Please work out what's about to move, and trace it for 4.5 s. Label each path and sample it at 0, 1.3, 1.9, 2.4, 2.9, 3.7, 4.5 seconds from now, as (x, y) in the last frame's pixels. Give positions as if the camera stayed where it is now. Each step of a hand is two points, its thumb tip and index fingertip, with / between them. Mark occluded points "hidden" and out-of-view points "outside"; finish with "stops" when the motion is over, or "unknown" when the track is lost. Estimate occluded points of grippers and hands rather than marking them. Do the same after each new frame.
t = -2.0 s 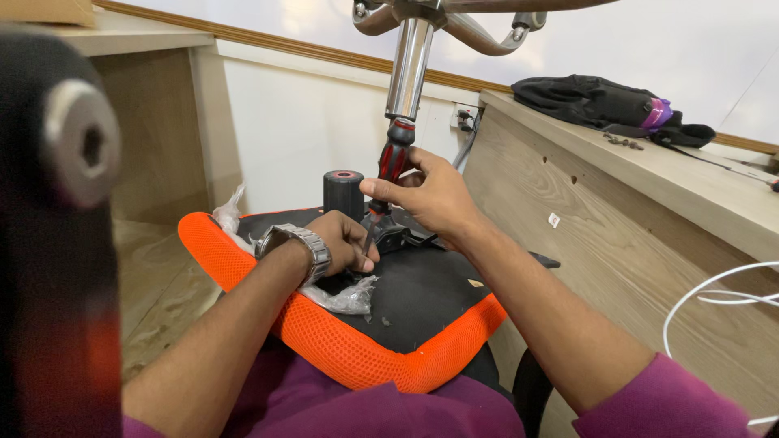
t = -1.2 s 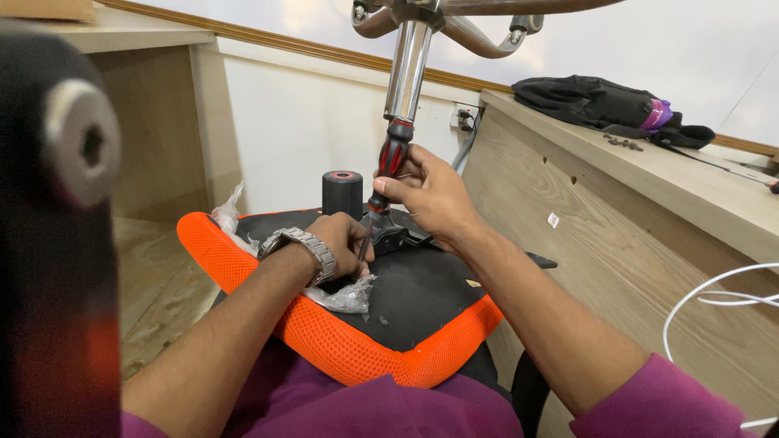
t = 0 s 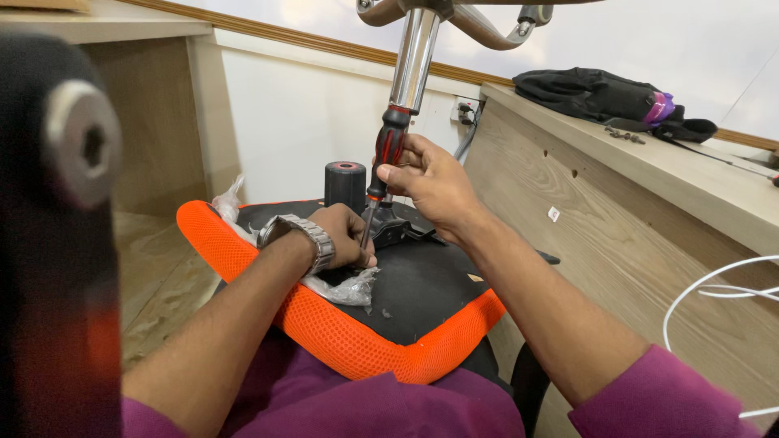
right hand: (381, 171)/(384, 143) (368, 174)/(373, 153) (379, 173)/(378, 158) (377, 171)/(385, 171) (376, 169)/(383, 164) (378, 175)/(383, 171) (386, 173)/(385, 157)

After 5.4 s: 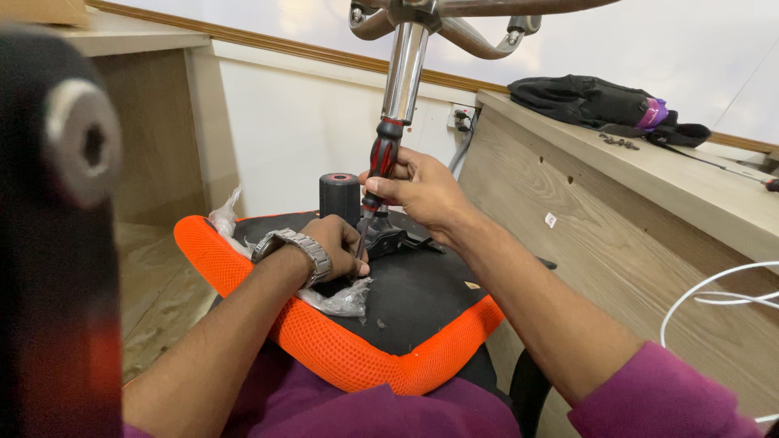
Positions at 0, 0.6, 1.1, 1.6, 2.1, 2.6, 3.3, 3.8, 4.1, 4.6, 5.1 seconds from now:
left hand: (365, 273)/(349, 271) (366, 276)/(355, 270) (365, 277)/(351, 272) (367, 278)/(361, 269) (369, 277)/(362, 268) (372, 277)/(361, 268) (372, 274)/(365, 264) stops
right hand: (369, 186)/(369, 168) (371, 177)/(376, 142) (357, 191)/(369, 172) (364, 182)/(360, 164) (363, 178)/(365, 172) (351, 186)/(363, 160) (356, 184)/(370, 176) (356, 194)/(375, 186) (372, 186)/(370, 146) (353, 184)/(361, 170) (346, 185)/(364, 170)

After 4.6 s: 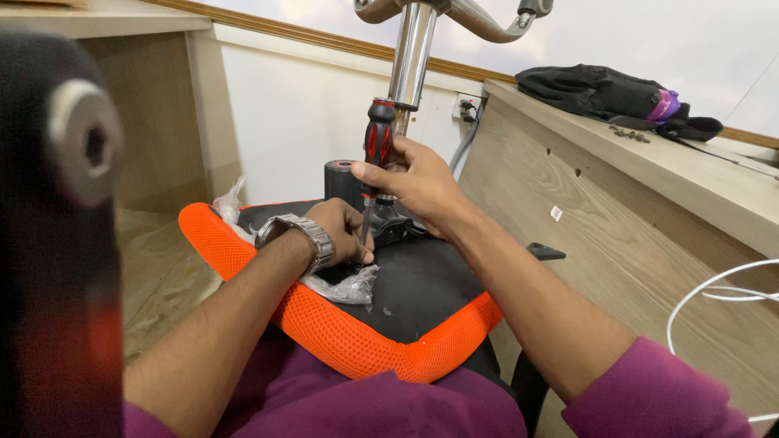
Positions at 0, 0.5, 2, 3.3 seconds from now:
left hand: (370, 260)/(365, 251) (371, 262)/(367, 251) (373, 256)/(367, 248) (375, 241)/(368, 230)
right hand: (356, 173)/(365, 160) (349, 175)/(367, 160) (363, 179)/(373, 154) (356, 186)/(383, 185)

